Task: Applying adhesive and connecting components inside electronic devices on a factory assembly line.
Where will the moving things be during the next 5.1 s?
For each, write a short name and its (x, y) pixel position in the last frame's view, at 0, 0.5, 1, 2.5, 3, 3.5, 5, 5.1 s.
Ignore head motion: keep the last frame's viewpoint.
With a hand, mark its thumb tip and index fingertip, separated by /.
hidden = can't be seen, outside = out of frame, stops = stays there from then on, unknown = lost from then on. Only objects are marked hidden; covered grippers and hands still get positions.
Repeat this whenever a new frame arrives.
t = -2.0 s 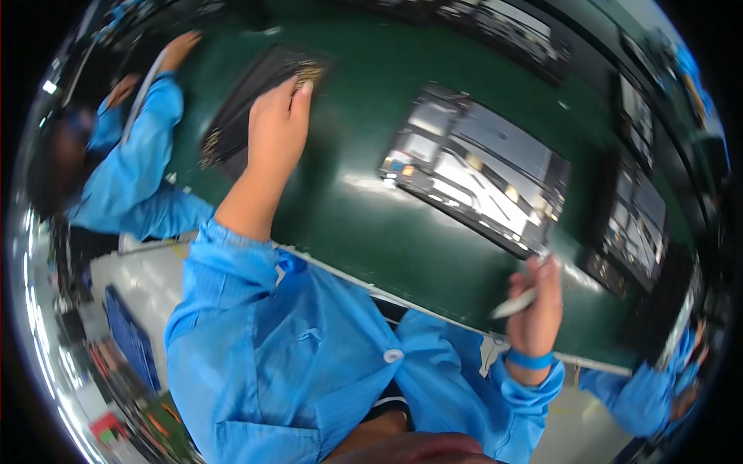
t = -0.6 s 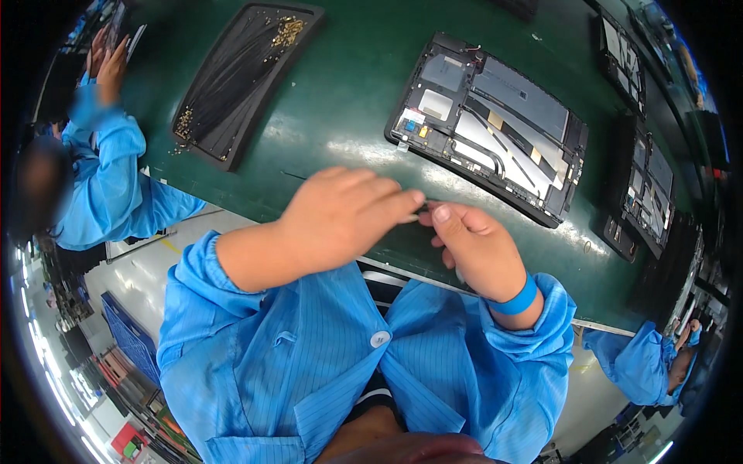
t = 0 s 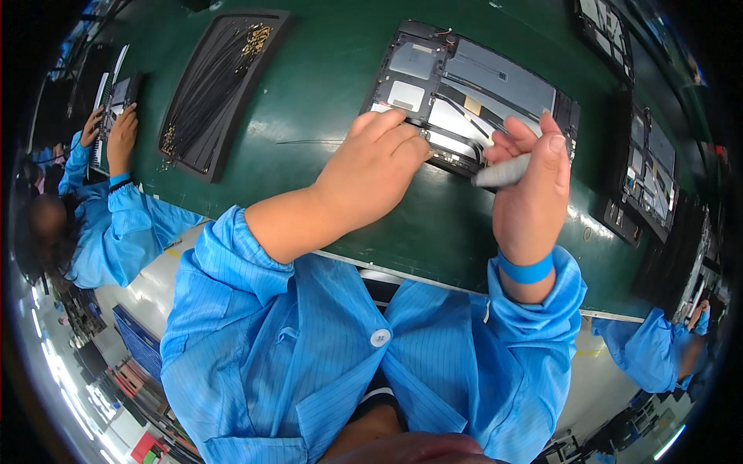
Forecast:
white pointed tool: (503, 173) (476, 153) (475, 153) (463, 105) hidden hidden (544, 197) (543, 198)
thin black cable: (331, 142) (333, 139) (336, 132) (430, 188) hidden hidden (483, 80) (483, 80)
left hand: (416, 159)/(423, 148) (410, 157)/(421, 146) (410, 158)/(424, 144) (408, 179)/(412, 172) (374, 141)/(388, 156) (383, 151)/(392, 159) (479, 186)/(491, 179) (479, 186)/(491, 179)
right hand: (553, 136)/(529, 116) (494, 141)/(493, 125) (498, 139)/(495, 126) (438, 96)/(445, 80) (593, 184)/(590, 180) (617, 224)/(614, 223) (580, 196)/(578, 177) (575, 193)/(577, 178)

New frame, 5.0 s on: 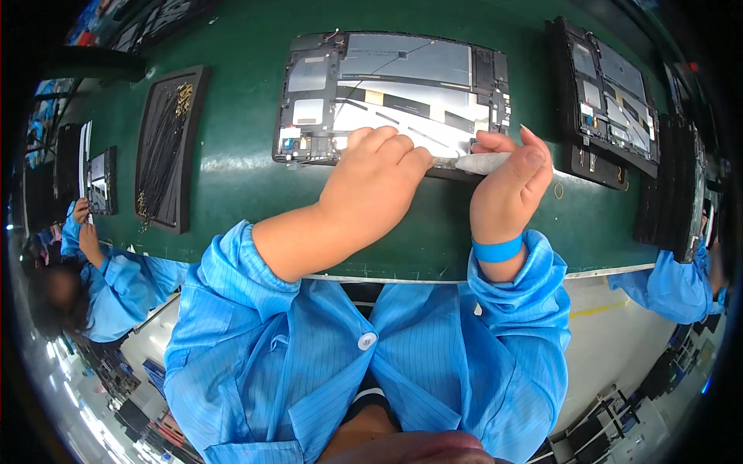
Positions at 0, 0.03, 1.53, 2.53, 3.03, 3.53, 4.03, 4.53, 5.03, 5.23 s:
white pointed tool: (482, 164) (482, 164) hidden (453, 16) (448, 197) (395, 248) (379, 262) (372, 294) (370, 217) (340, 187)
open tablet chassis: (392, 102) (392, 102) (413, 108) outside outside outside outside hidden hidden hidden
open tablet chassis: hidden hidden outside (133, 150) (342, 131) stops
thin black cable: (383, 65) (383, 65) (429, 106) hidden hidden hidden hidden hidden hidden hidden
thin black cable: hidden hidden hidden hidden hidden hidden (214, 240) (328, 266) (225, 210) (227, 208)
left hand: (411, 171)/(422, 160) (411, 171)/(422, 161) outside (95, 195)/(112, 170) (193, 107)/(187, 105) (181, 111)/(182, 119) (288, 243)/(290, 223) (316, 267)/(318, 253) (298, 202)/(293, 191) (299, 201)/(295, 190)
right hand: (522, 150)/(518, 130) (517, 148)/(518, 130) (524, 196)/(509, 211) outside (443, 131)/(449, 90) (361, 209)/(363, 185) (339, 222)/(341, 205) (333, 258)/(340, 268) (363, 157)/(361, 133) (363, 148)/(378, 107)

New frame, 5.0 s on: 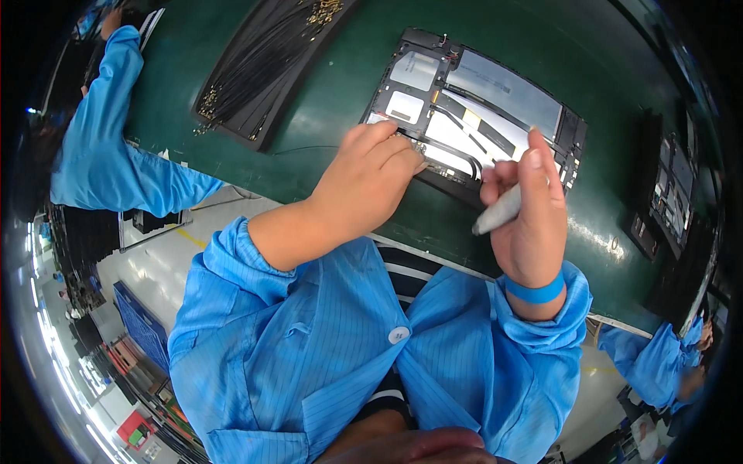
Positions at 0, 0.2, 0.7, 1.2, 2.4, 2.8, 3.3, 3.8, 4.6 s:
white pointed tool: (499, 211) (484, 173) (470, 170) hidden (450, 149) (434, 121) hidden hidden hidden
thin black cable: (325, 147) (327, 146) (332, 146) hidden (379, 174) (415, 138) (467, 90) hidden hidden
left hand: (411, 170)/(418, 157) (411, 170)/(418, 158) (413, 173)/(420, 160) (385, 169)/(402, 148) (375, 207)/(382, 195) (380, 188)/(389, 179) (362, 162)/(367, 176) (366, 156)/(370, 179) (356, 146)/(369, 174)
right hand: (527, 156)/(511, 133) (541, 149)/(535, 119) (506, 162)/(505, 134) (393, 140)/(409, 145) (485, 103)/(476, 91) (410, 122)/(415, 104) (494, 101)/(485, 106) (388, 138)/(389, 132) (571, 142)/(565, 138)

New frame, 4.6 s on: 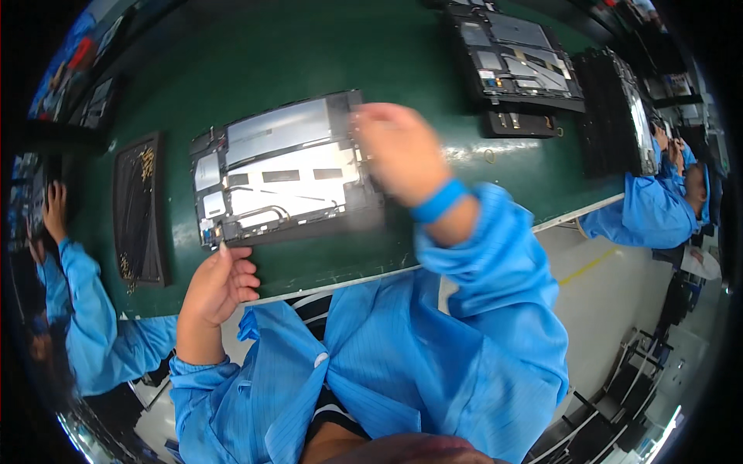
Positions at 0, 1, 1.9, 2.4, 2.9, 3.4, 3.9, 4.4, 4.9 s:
white pointed tool: hidden (537, 208) (407, 245) (363, 204) (342, 212) (355, 198) (356, 199) (339, 213) (438, 225)
thin light-colored cable: hidden (531, 138) (328, 222) (248, 245) (244, 246) (247, 245) (244, 247) (246, 248) hidden
left hand: (223, 243)/(247, 254) (301, 264)/(291, 239) (321, 233)/(316, 226) (313, 232)/(315, 220) (312, 234)/(315, 220) (314, 234)/(318, 218) (318, 230)/(318, 217) (315, 235)/(319, 218) (204, 212)/(195, 206)
right hand: (357, 120)/(363, 117) (550, 156)/(545, 153) (394, 192)/(407, 159) (377, 182)/(386, 149) (352, 196)/(352, 170) (363, 172)/(364, 150) (366, 176)/(369, 151) (345, 192)/(339, 187) (414, 168)/(419, 160)

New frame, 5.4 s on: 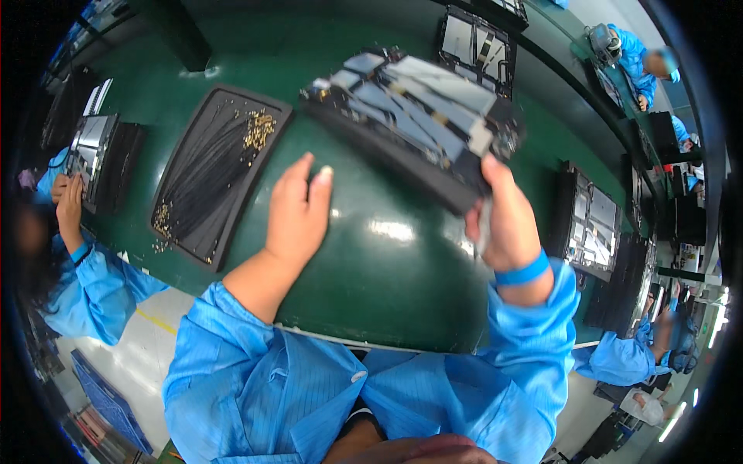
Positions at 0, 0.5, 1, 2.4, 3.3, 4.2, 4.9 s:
white pointed tool: (483, 230) (495, 122) (447, 144) (618, 324) (481, 154) (503, 275) hidden
open tablet chassis: (412, 116) (332, 1) (332, 1) (332, 1) (332, 1) hidden hidden
open tablet chassis: (477, 49) (474, 58) (440, 64) (432, 217) (432, 217) (417, 225) (424, 253)
open tablet chassis: hidden hidden hidden (641, 257) (416, 47) (416, 47) hidden
left hand: (323, 177)/(309, 160) (348, 186)/(343, 180) (326, 190)/(319, 181) (322, 192)/(312, 182) (343, 242)/(335, 228) (419, 343)/(413, 309) (399, 216)/(386, 195)
right hand: (490, 162)/(472, 178) (509, 97)/(498, 102) (474, 97)/(455, 110) (648, 313)/(642, 309) (503, 107)/(500, 111) (489, 206)/(491, 196) (438, 320)/(438, 325)

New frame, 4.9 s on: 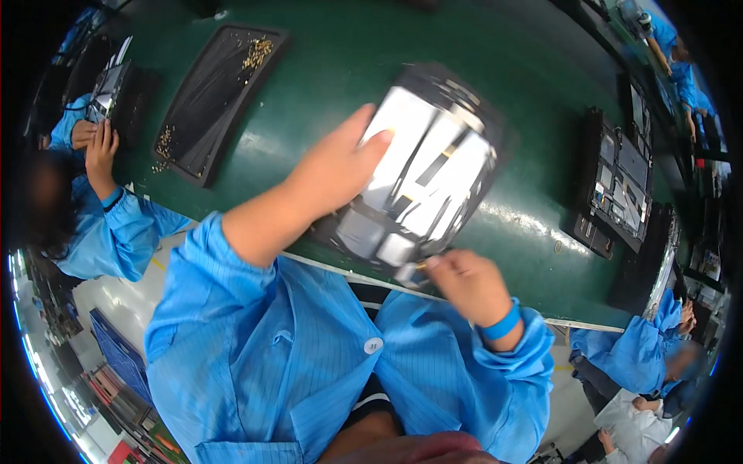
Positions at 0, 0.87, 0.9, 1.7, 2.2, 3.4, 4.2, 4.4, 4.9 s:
white pointed tool: hidden hidden hidden (393, 277) (430, 206) (429, 180) hidden hidden hidden
open tablet chassis: (416, 174) (420, 150) stops
thin black cable: hidden hidden hidden (257, 198) (282, 184) (351, 191) hidden hidden hidden
left hand: (386, 130)/(379, 114) (218, 88)/(214, 91) (217, 87)/(212, 90) (340, 236)/(351, 219) (364, 206)/(374, 194) (300, 157)/(308, 163) (330, 211)/(336, 209) (316, 184)/(332, 197) (341, 220)/(346, 213)
right hand: (434, 260)/(437, 269) (349, 227)/(354, 212) (352, 220)/(358, 203) (380, 225)/(367, 228) (479, 177)/(466, 156) (468, 143)/(452, 134) (356, 156)/(358, 159) (523, 179)/(517, 178) (578, 256)/(570, 256)

